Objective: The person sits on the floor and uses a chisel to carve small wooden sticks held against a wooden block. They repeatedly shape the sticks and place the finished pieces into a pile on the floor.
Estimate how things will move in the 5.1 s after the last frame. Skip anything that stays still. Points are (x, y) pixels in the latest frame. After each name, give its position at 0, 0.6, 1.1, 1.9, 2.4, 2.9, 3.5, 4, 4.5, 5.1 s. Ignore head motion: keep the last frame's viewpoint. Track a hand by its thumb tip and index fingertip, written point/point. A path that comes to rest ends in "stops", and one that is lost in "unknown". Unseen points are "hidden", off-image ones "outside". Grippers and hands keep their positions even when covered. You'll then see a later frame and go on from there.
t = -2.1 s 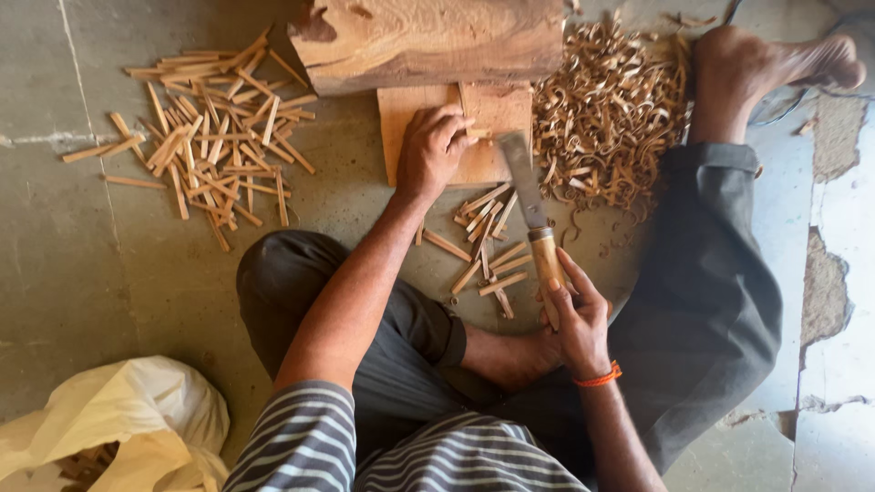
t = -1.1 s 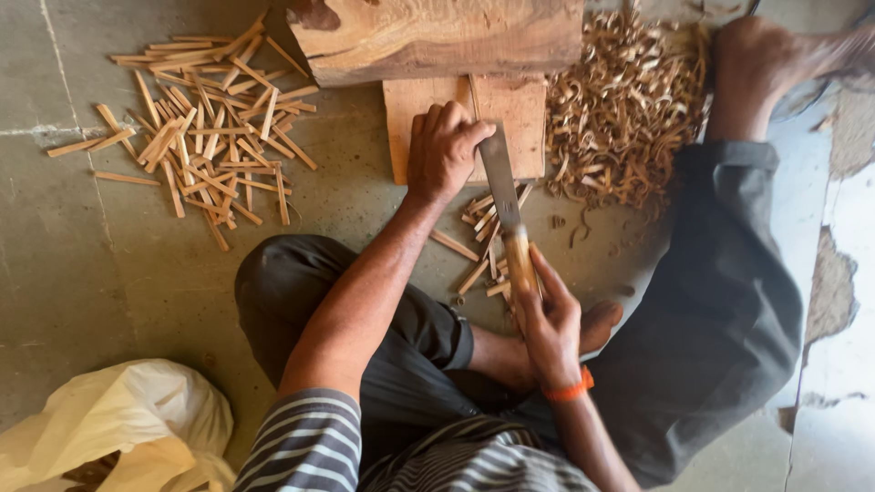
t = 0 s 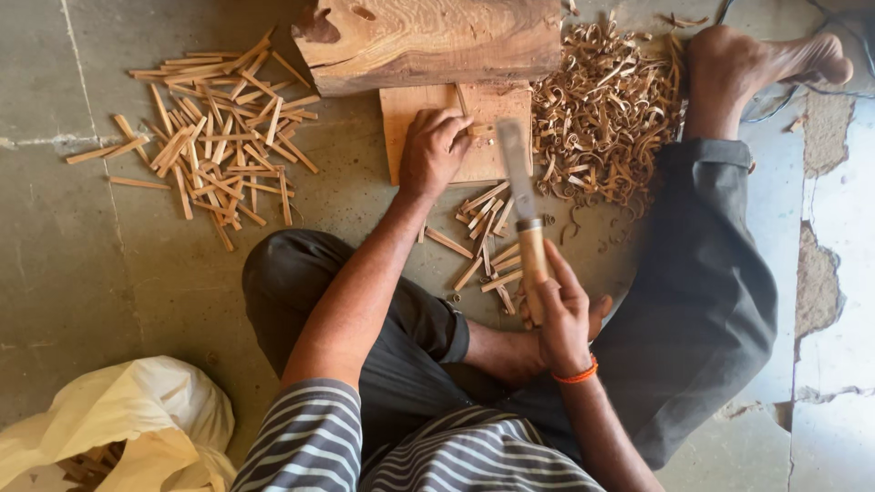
wide chisel with wooden handle: (528, 223) (482, 175) (479, 178) (599, 275) (527, 304) (527, 304) (538, 216) (536, 211) (553, 238) (520, 255)
small wooden stick: hidden hidden hidden hidden hidden hidden hidden (458, 206) (459, 147) (443, 140)
left hand: (473, 138)/(467, 121) (461, 137)/(473, 131) (457, 131)/(467, 126) (337, 183)/(330, 176) (387, 266)/(384, 239) (406, 244)/(402, 220) (430, 216)/(425, 206) (455, 205)/(449, 203) (464, 157)/(464, 146) (458, 175)/(451, 159)
right hand: (541, 276)/(545, 243) (494, 228)/(504, 196) (489, 224)/(495, 195) (564, 279)/(582, 257) (745, 214)/(771, 191) (663, 145)/(683, 105) (531, 251)/(550, 220) (525, 252)/(548, 217) (541, 279)/(562, 248) (527, 306)/(535, 271)

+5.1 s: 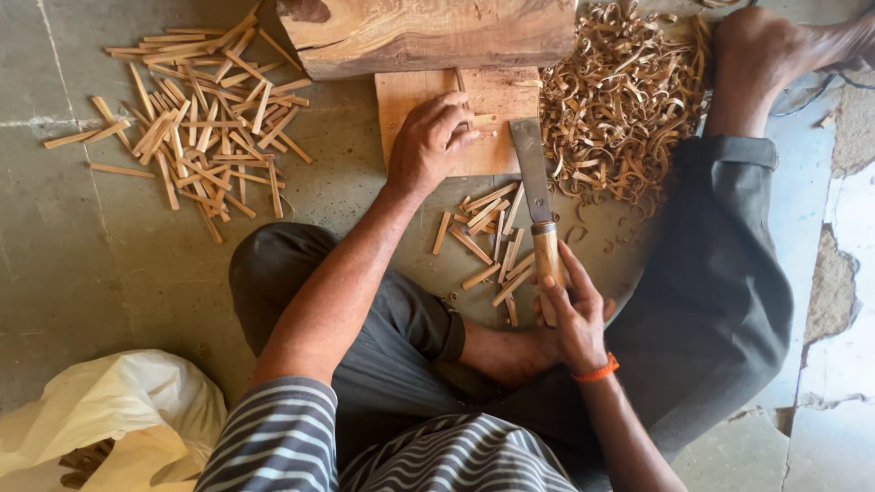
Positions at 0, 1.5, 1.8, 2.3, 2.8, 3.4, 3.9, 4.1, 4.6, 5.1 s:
wide chisel with wooden handle: (541, 224) (505, 222) (492, 172) (506, 168) (536, 216) (513, 223) (489, 166) (515, 186) (523, 230) (521, 238)
small wooden stick: (461, 89) (470, 87) (468, 86) (466, 85) (463, 83) (466, 86) (467, 86) (467, 86) (450, 66) (391, 100)
left hand: (476, 132)/(469, 111) (463, 125)/(481, 124) (469, 123)/(482, 120) (480, 126)/(475, 103) (479, 127)/(479, 116) (471, 128)/(478, 109) (471, 125)/(477, 120) (474, 124)/(474, 110) (428, 84)/(427, 61) (352, 125)/(361, 109)
right hand: (546, 283)/(558, 246) (518, 271)/(524, 237) (503, 227)/(510, 193) (516, 227)/(527, 194) (537, 282)/(558, 244) (520, 281)/(533, 247) (498, 217)/(511, 187) (520, 245)/(534, 213) (521, 280)/(537, 249) (518, 275)/(531, 242)

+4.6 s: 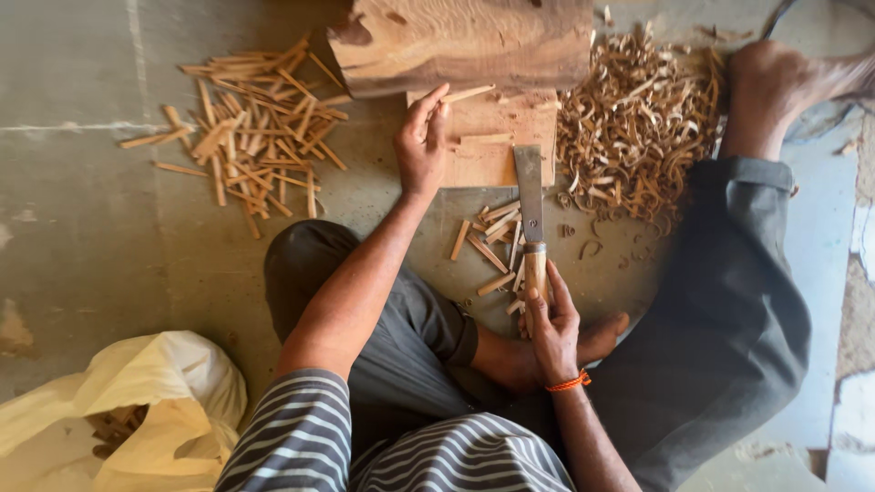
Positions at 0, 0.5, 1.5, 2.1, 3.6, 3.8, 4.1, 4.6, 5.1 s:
wide chisel with wooden handle: (535, 245) (532, 244) (560, 238) (578, 233) (533, 74) (531, 84) (557, 109) (580, 163) (579, 168)
small wooden stick: (466, 93) (413, 122) hidden hidden hidden hidden hidden hidden hidden
small wooden stick: hidden hidden hidden (516, 198) (461, 57) (468, 66) (475, 77) (490, 98) (498, 128)
left hand: (446, 108)/(446, 88) (377, 143)/(385, 129) (593, 137)/(593, 143) (513, 232)/(519, 203) (463, 88)/(471, 84) (457, 75)/(468, 67) (487, 14)/outside (478, 97)/(475, 89) (505, 165)/(502, 152)
right hand: (532, 294)/(548, 264) (529, 288)/(543, 257) (562, 281)/(570, 256) (583, 272)/(589, 248) (539, 130)/(553, 83) (543, 141)/(551, 95) (558, 165)/(583, 124) (566, 211)/(595, 177) (567, 216)/(590, 184)

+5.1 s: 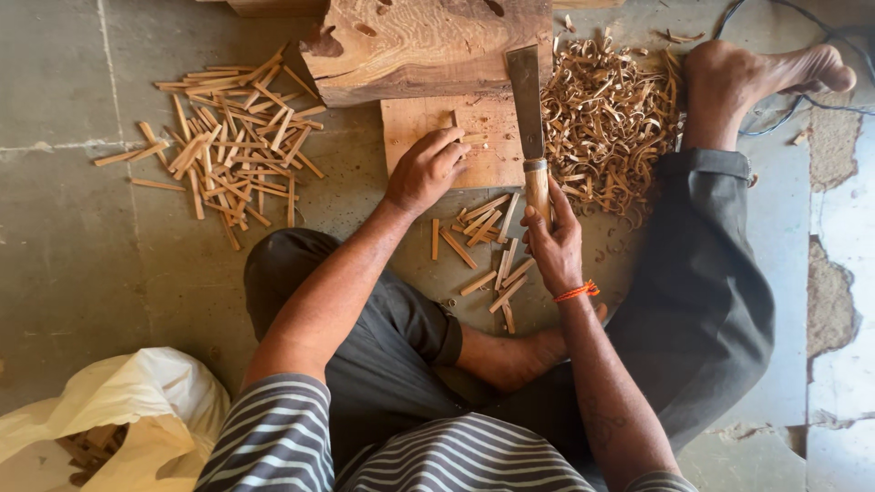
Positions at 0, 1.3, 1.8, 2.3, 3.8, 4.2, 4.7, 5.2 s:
wide chisel with wooden handle: (535, 161) (530, 214) (503, 234) (482, 178) (512, 233) (502, 236) (499, 235) (498, 210)
small wooden stick: (455, 126) (459, 111) (464, 109) hidden (462, 113) stops
left hand: (465, 162)/(461, 149) (467, 150)/(475, 126) (464, 139)/(470, 133) (461, 139)/(470, 128) (468, 149)/(466, 133) (466, 148)/(466, 134) (466, 149)/(466, 133) (470, 142)/(470, 135)
right hand: (526, 209)/(546, 176) (530, 269)/(541, 235) (515, 284)/(519, 252) (494, 223)/(499, 198) (522, 285)/(530, 252) (515, 285)/(522, 252) (508, 286)/(518, 255) (512, 264)/(521, 234)

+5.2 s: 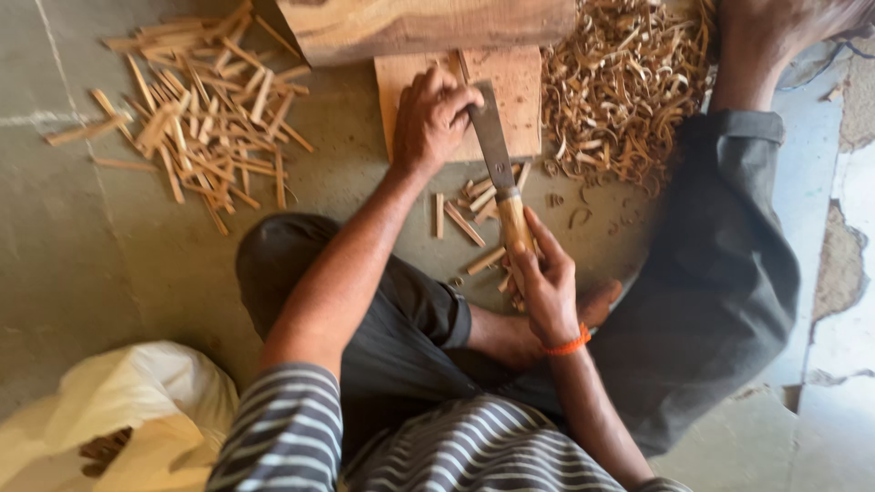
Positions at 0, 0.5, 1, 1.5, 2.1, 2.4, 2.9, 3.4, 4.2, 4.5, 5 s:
wide chisel with wooden handle: (506, 191) (495, 168) (492, 160) (533, 195) (536, 209) (513, 212) (504, 216) (495, 177) (524, 223) (522, 223) (544, 231)
small wooden stick: (463, 68) (463, 72) (463, 75) (462, 78) (464, 81) (463, 77) (464, 90) (456, 83) (441, 68) (393, 99) (315, 126)
left hand: (475, 110)/(476, 103) (468, 112)/(477, 107) (471, 109)/(475, 96) (476, 119)/(467, 105) (477, 122)/(470, 94) (473, 118)/(469, 92) (469, 115)/(480, 110) (465, 111)/(477, 100) (411, 86)/(412, 68) (354, 127)/(361, 116) (274, 158)/(300, 151)
right hand: (521, 253)/(530, 217) (507, 229)/(517, 196) (507, 216)/(513, 183) (535, 252)/(547, 218) (538, 268)/(550, 233) (526, 271)/(536, 235) (512, 250)/(524, 214) (499, 225)/(512, 191) (529, 271)/(536, 240) (526, 272)/(531, 240) (547, 276)/(549, 244)

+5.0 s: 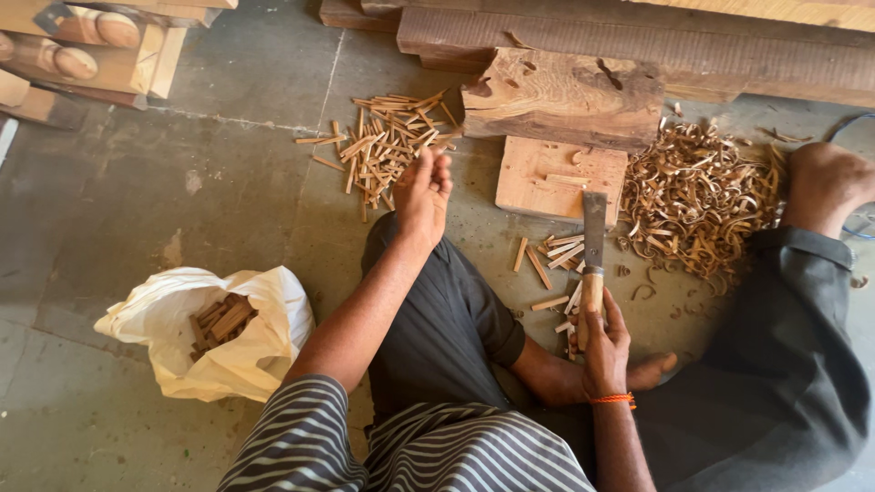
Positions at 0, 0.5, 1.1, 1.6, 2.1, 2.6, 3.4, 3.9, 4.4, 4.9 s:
wide chisel with wooden handle: (593, 269) (603, 273) (600, 264) (605, 263) (587, 253) (586, 252) (585, 251) (564, 239) (553, 189) (549, 199)
small wooden stick: hidden hidden hidden (539, 241) (500, 214) (509, 189) (544, 144) (547, 142) hidden hidden
left hand: (414, 151)/(430, 153) (565, 171)/(549, 161) (531, 224)/(531, 223) (531, 253)/(527, 252) (505, 233)/(495, 194) (504, 190)/(503, 178) (551, 173)/(548, 158) (545, 169)/(552, 149) stops
right hand: (590, 306)/(598, 287) (598, 315)/(607, 295) (605, 301)/(609, 290) (605, 296)/(608, 288) (586, 287)/(591, 278) (583, 284)/(590, 277) (583, 290)/(596, 276) (565, 278)/(580, 260) (552, 230)/(570, 213) (545, 225)/(562, 211)

